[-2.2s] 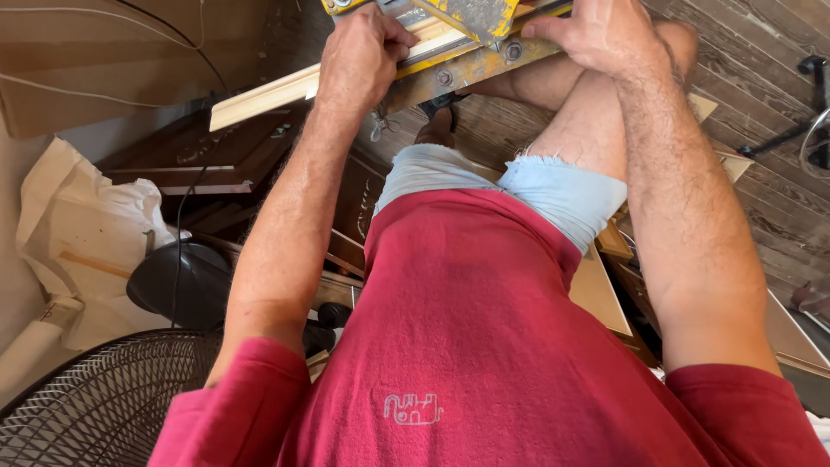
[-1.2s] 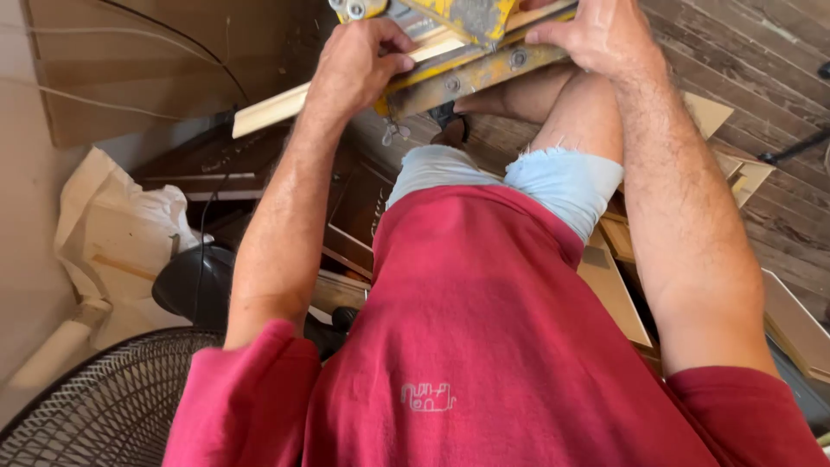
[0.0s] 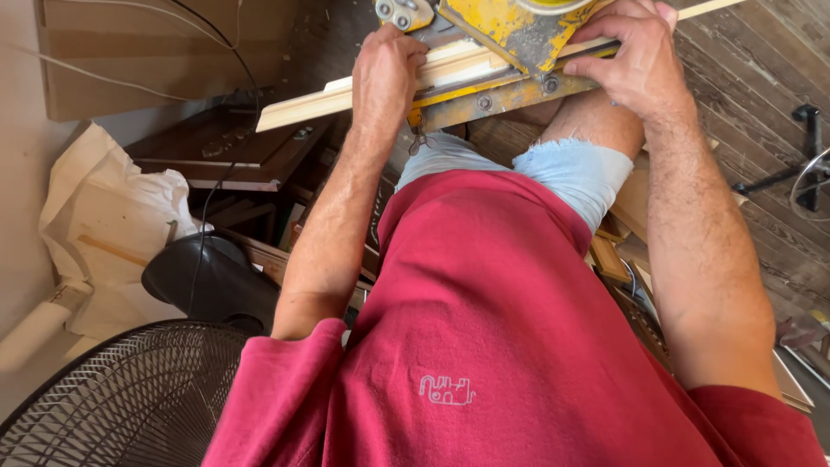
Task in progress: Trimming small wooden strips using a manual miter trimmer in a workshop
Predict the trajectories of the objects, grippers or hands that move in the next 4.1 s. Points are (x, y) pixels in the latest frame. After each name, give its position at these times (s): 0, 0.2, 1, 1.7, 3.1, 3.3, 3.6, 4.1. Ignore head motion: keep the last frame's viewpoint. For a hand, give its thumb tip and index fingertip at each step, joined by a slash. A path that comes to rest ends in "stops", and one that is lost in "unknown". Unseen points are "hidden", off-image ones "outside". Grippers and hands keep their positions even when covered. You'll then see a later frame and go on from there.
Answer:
long thin wooden strip: (687, 12) (687, 13) (593, 45) (589, 46) (584, 44) (588, 40) (581, 58) (592, 42)
left hand: (424, 54)/(423, 52) (429, 54)/(427, 47) (424, 51)/(429, 47) (427, 52)/(433, 46) (424, 49)/(426, 44) (423, 50)/(427, 47) (418, 50)/(423, 56) (432, 70)/(430, 51)
right hand: (561, 69)/(577, 44) (561, 70)/(574, 43) (566, 65)/(577, 40) (565, 68)/(577, 42) (566, 67)/(575, 38) (564, 66)/(576, 30) (567, 65)/(590, 28) (562, 69)/(574, 41)

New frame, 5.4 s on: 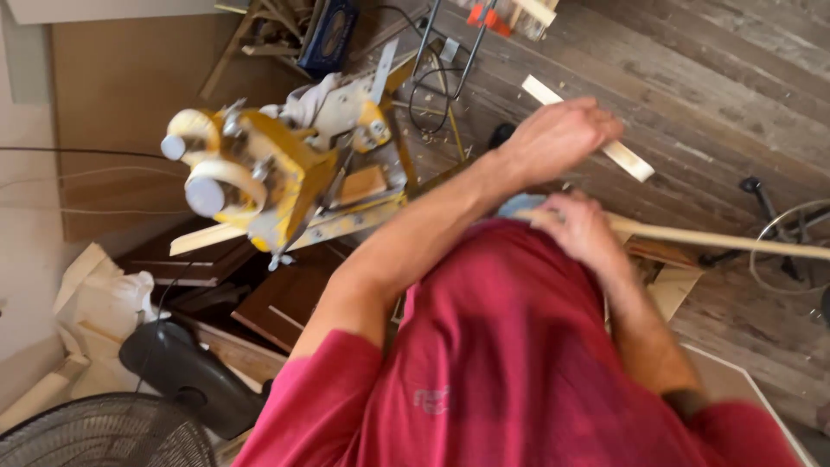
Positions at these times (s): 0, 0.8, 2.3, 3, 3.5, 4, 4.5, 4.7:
long thin wooden strip: (707, 239) (744, 217) (473, 215) (482, 124) (477, 127) (478, 128) stops
short pale wooden strip: (628, 160) (573, 18) (361, 313) (411, 195) stops
short mitered wooden piece: (545, 93) outside hidden hidden hidden hidden hidden hidden
left hand: (584, 137)/(601, 138) (535, 13)/outside (372, 309)/(361, 304) (417, 190)/(380, 160) (413, 188)/(381, 164) stops
right hand: (533, 216)/(538, 211) (556, 227)/(555, 223) (393, 239)/(391, 226) (384, 163)/(375, 154) (383, 164)/(373, 157) (388, 163)/(378, 154) stops

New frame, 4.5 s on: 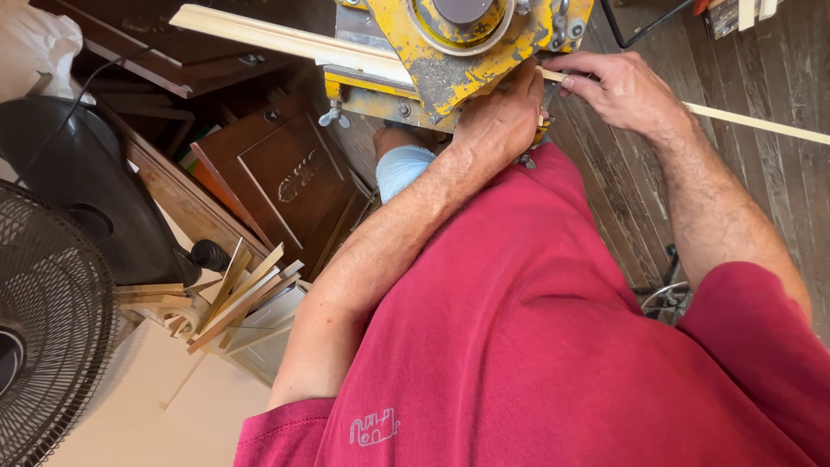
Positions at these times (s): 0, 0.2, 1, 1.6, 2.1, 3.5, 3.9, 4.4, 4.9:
long thin wooden strip: (700, 110) (696, 108) (714, 109) stops
left hand: (545, 112)/(531, 69) (540, 113)/(529, 70) (540, 104)/(531, 64) (532, 98)/(530, 59) stops

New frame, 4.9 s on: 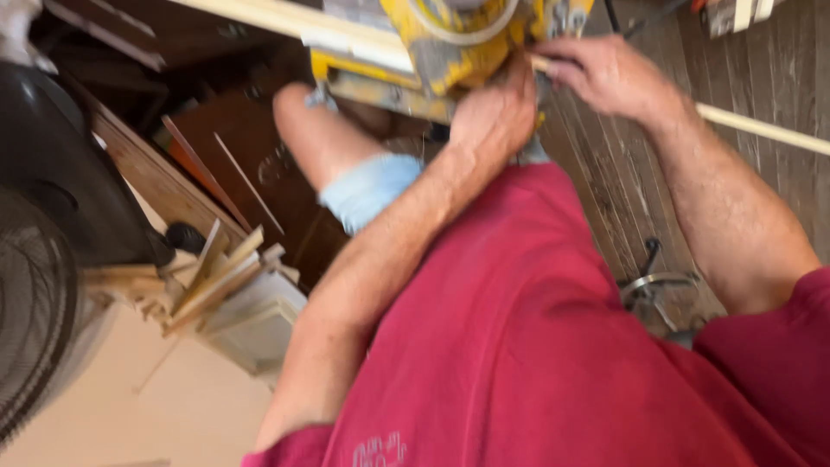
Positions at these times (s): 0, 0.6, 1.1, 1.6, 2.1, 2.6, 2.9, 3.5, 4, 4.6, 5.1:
long thin wooden strip: (711, 113) (676, 156) (558, 233) (481, 155) (547, 112) (560, 117) (538, 112) (498, 107) (517, 105) (582, 124) (575, 122)
short pale wooden strip: hidden (448, 175) (384, 185) (241, 87) (332, 69) (353, 63) (352, 64) (343, 64) (467, 133) (480, 90) (475, 88)
left hand: (522, 97)/(525, 53) (457, 166)/(463, 145) (386, 184)/(388, 170) (245, 77)/(249, 78) (329, 52)/(339, 39) (350, 49)/(361, 54) (347, 48)/(366, 49) (353, 73)/(359, 44) (347, 46)/(362, 49) (351, 38)/(360, 43) (329, 42)/(367, 44)
right hand: (549, 69)/(530, 48) (588, 116)/(560, 92) (417, 190)/(396, 174) (485, 164)/(494, 149) (527, 111)/(539, 97) (539, 101)/(548, 104) (539, 94)/(548, 97) (337, 78)/(346, 84) (481, 140)/(484, 142) (511, 96)/(506, 85) (501, 93)/(506, 85)

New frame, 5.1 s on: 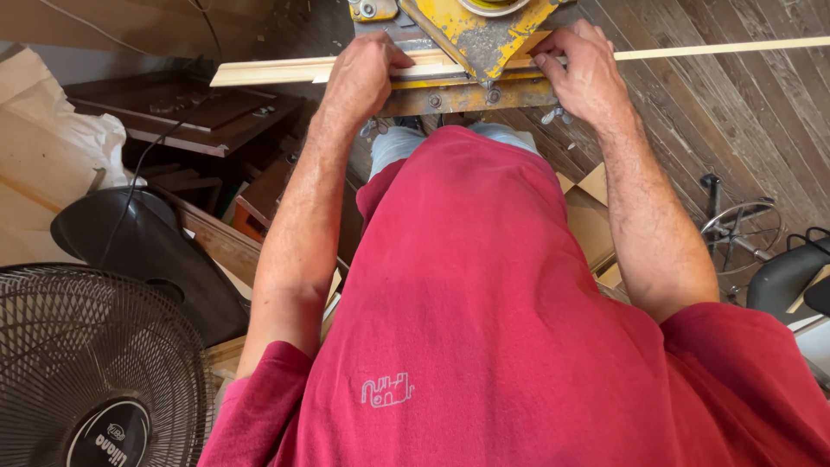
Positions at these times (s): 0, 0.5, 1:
left hand: (377, 70)/(408, 61) (399, 67)/(427, 61) (402, 68)/(429, 61)

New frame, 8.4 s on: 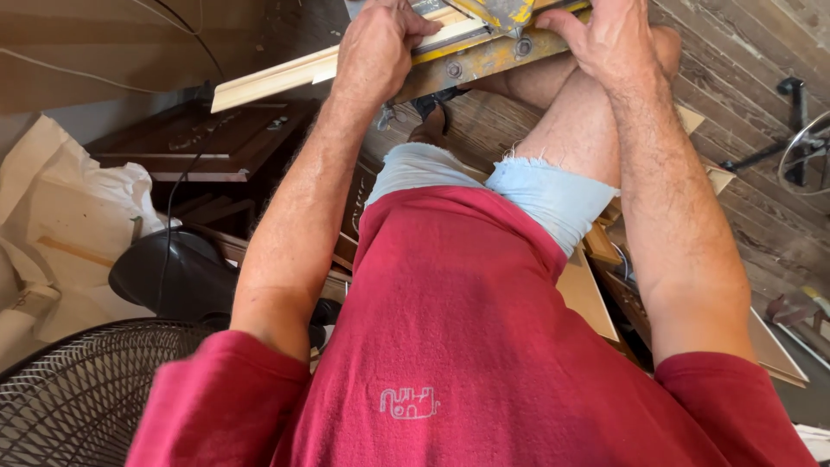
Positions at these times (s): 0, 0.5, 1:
short pale wooden strip: (454, 21) (448, 21) (407, 25)
left hand: (414, 38)/(438, 24) (408, 38)/(435, 25) (386, 47)/(392, 22)

